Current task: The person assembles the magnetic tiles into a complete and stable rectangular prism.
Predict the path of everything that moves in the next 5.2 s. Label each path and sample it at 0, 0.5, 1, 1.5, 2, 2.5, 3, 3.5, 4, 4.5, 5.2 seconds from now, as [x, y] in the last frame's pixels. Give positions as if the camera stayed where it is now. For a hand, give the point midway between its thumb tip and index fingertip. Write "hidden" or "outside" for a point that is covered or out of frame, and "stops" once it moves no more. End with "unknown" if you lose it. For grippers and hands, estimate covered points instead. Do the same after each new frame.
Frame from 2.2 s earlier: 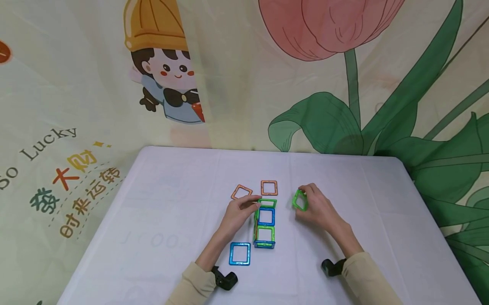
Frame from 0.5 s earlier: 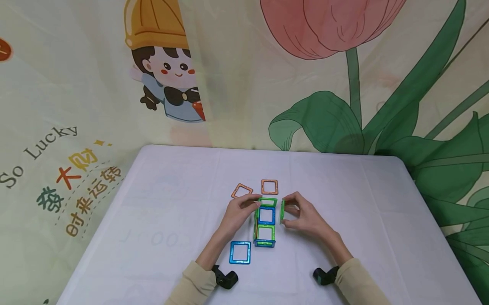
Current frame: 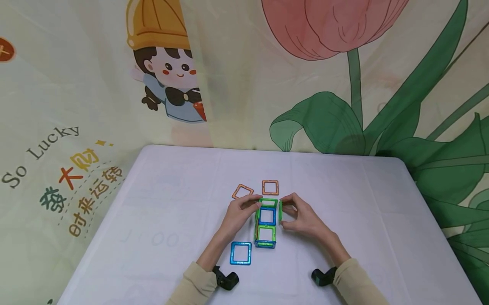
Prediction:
orange and purple square magnetic tile: [270, 187] [270, 187] [270, 187] [270, 187] [271, 187] [271, 188] [274, 188] [279, 190] [287, 195] [290, 205] [289, 220]
right hand: [266, 210] [265, 209] [268, 198] [265, 192] [257, 188] [253, 187] [258, 187] [264, 187] [272, 194] [274, 203] [275, 220]

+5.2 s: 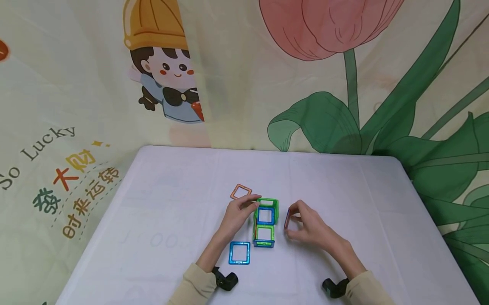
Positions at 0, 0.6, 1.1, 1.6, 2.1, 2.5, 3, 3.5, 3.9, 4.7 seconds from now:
green square magnetic tile: [277, 212] [277, 212] [277, 212] [277, 212] [277, 212] [277, 212] [277, 212] [276, 210] [272, 207] [262, 206]
orange and purple square magnetic tile: [287, 219] [283, 228] [278, 232] [276, 231] [276, 231] [277, 232] [277, 232] [277, 229] [278, 225] [279, 214]
left hand: [247, 199] [247, 198] [247, 198] [247, 198] [247, 198] [247, 198] [247, 198] [246, 197] [241, 199] [235, 209]
right hand: [273, 219] [270, 226] [265, 229] [264, 228] [264, 229] [264, 229] [266, 228] [263, 227] [266, 227] [275, 216]

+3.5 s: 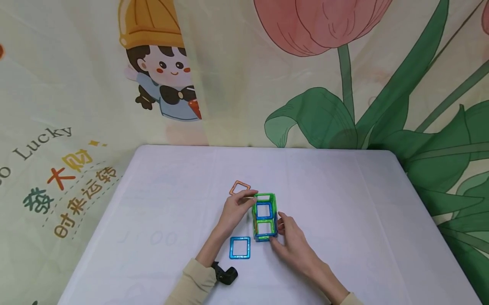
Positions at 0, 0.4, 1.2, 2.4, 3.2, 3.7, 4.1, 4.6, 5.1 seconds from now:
green square magnetic tile: [274, 205] [270, 203] [261, 201] [257, 205] stops
orange and purple square magnetic tile: [276, 225] [277, 221] [277, 210] [275, 205] stops
left hand: [244, 193] [240, 196] [233, 206] [235, 214] [228, 193] [230, 189] [230, 192] [227, 193] [227, 195]
right hand: [262, 223] [264, 222] [273, 212] [272, 208] [273, 214] stops

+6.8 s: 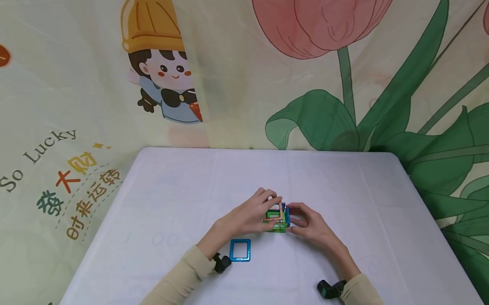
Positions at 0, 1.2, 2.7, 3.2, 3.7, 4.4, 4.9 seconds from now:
blue square magnetic tile: [240, 250] [240, 250] [240, 250] [241, 250] [241, 248] [247, 229] [257, 213]
left hand: [266, 210] [272, 210] [238, 241] [237, 248] [234, 247] [240, 227] [248, 213]

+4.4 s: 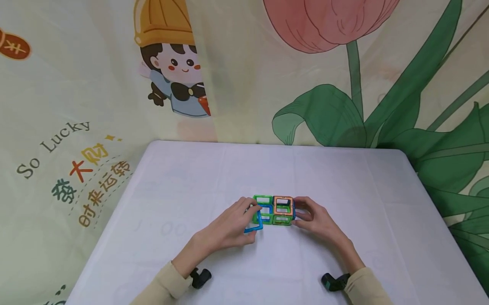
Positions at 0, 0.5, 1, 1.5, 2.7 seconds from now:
blue square magnetic tile: [253, 221] [263, 206] [264, 205] [264, 204] [263, 201]
left hand: [246, 219] [254, 206] [257, 206] [257, 205] [245, 202]

